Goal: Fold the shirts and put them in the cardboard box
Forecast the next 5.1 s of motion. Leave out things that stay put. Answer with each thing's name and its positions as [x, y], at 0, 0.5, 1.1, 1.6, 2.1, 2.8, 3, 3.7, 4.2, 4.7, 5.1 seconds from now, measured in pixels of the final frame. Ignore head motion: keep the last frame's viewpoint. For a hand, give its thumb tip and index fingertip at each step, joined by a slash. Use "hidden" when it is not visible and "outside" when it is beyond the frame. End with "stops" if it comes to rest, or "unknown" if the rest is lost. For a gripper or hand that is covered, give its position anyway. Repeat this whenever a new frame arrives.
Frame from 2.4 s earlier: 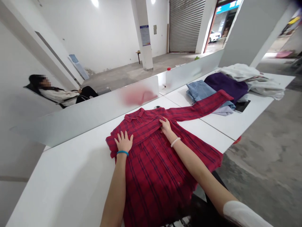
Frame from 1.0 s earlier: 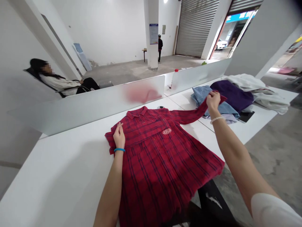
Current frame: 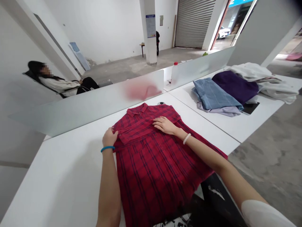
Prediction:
left hand: [120, 129]/[118, 126] [140, 130]/[133, 125] [131, 132]/[127, 127] [110, 157]/[110, 151] [136, 151]/[135, 145] [126, 140]/[125, 142] [129, 134]/[126, 138] [114, 134]/[116, 131] [116, 136]/[117, 132] unknown
right hand: [155, 127]/[152, 125] [159, 120]/[158, 115] [167, 116]/[168, 110] [168, 119]/[165, 114] [160, 126]/[154, 124] [168, 127]/[162, 118] [170, 125]/[166, 119] [172, 123]/[168, 123] [170, 122]/[168, 116] [172, 120]/[172, 117] [170, 121]/[168, 121]

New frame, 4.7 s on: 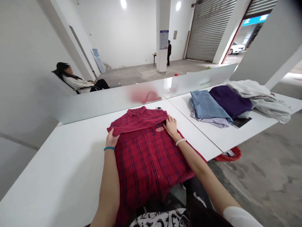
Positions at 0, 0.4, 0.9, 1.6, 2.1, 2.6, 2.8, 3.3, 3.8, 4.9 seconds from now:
red plaid shirt: [147, 150] [146, 150] [146, 149] [145, 151] [146, 150] [148, 153] [149, 157] [154, 171] [145, 145] [146, 153]
right hand: [164, 123]/[164, 120] [162, 124]/[161, 124] [166, 126]/[165, 126] [154, 125]/[155, 121] [198, 145]/[194, 146] [202, 176]/[195, 166] [203, 185]/[195, 178] [225, 212]/[213, 203] [178, 121]/[172, 120] [170, 139]/[167, 133]

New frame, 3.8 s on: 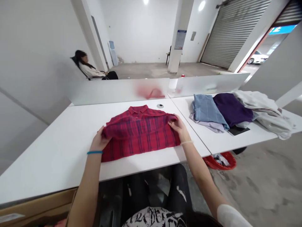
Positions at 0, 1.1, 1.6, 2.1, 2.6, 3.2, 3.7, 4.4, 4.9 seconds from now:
red plaid shirt: [141, 134] [140, 141] [139, 141] [139, 139] [140, 140] [136, 141] [144, 150] [151, 146] [140, 143]
left hand: [103, 130]/[109, 131] [108, 136]/[105, 136] [103, 132]/[100, 134] [149, 156]/[151, 148] [133, 164]/[128, 149] [177, 152]/[177, 153] [177, 162]/[179, 157] [158, 144]/[157, 135] [103, 153]/[112, 143]
right hand: [174, 116]/[169, 116] [163, 132]/[162, 126] [171, 150]/[168, 143] [154, 156]/[149, 148] [178, 148]/[175, 142] [184, 166]/[179, 168] [192, 165]/[187, 160] [196, 153]/[191, 144] unknown

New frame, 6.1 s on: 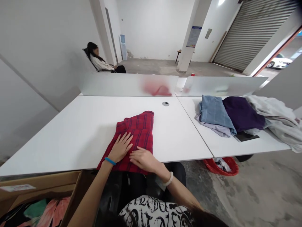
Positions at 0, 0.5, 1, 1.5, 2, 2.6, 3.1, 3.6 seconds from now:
red plaid shirt: [134, 143] [133, 143] [133, 145] [134, 144] [132, 158] outside outside outside
left hand: [132, 144]/[134, 136] [132, 144]/[133, 135] [132, 144]/[134, 136] [123, 136]/[114, 135] [121, 149]/[115, 148] outside outside [55, 213]/[63, 197]
right hand: [131, 159]/[128, 155] [138, 128]/[140, 122] [143, 121]/[146, 114] [155, 131]/[156, 136] [144, 149]/[149, 143] [11, 200]/[19, 184] [54, 217]/[50, 214] [29, 219]/[34, 218]

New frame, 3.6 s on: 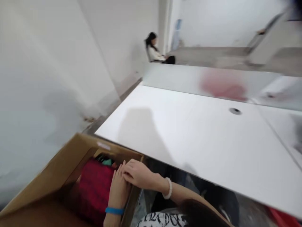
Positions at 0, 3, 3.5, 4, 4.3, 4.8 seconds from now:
blue checked shirt: hidden [290, 132] [220, 145] [207, 140] [215, 142] [221, 143]

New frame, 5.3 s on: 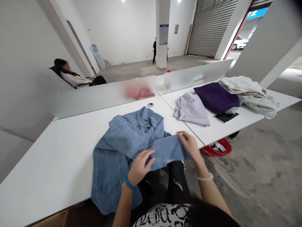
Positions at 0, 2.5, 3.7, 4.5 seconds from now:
blue checked shirt: [130, 146] [127, 147] [128, 142] [137, 143]
right hand: [180, 133]/[176, 132] [167, 134]/[166, 132] [155, 134]/[154, 133] [173, 144]/[173, 136]

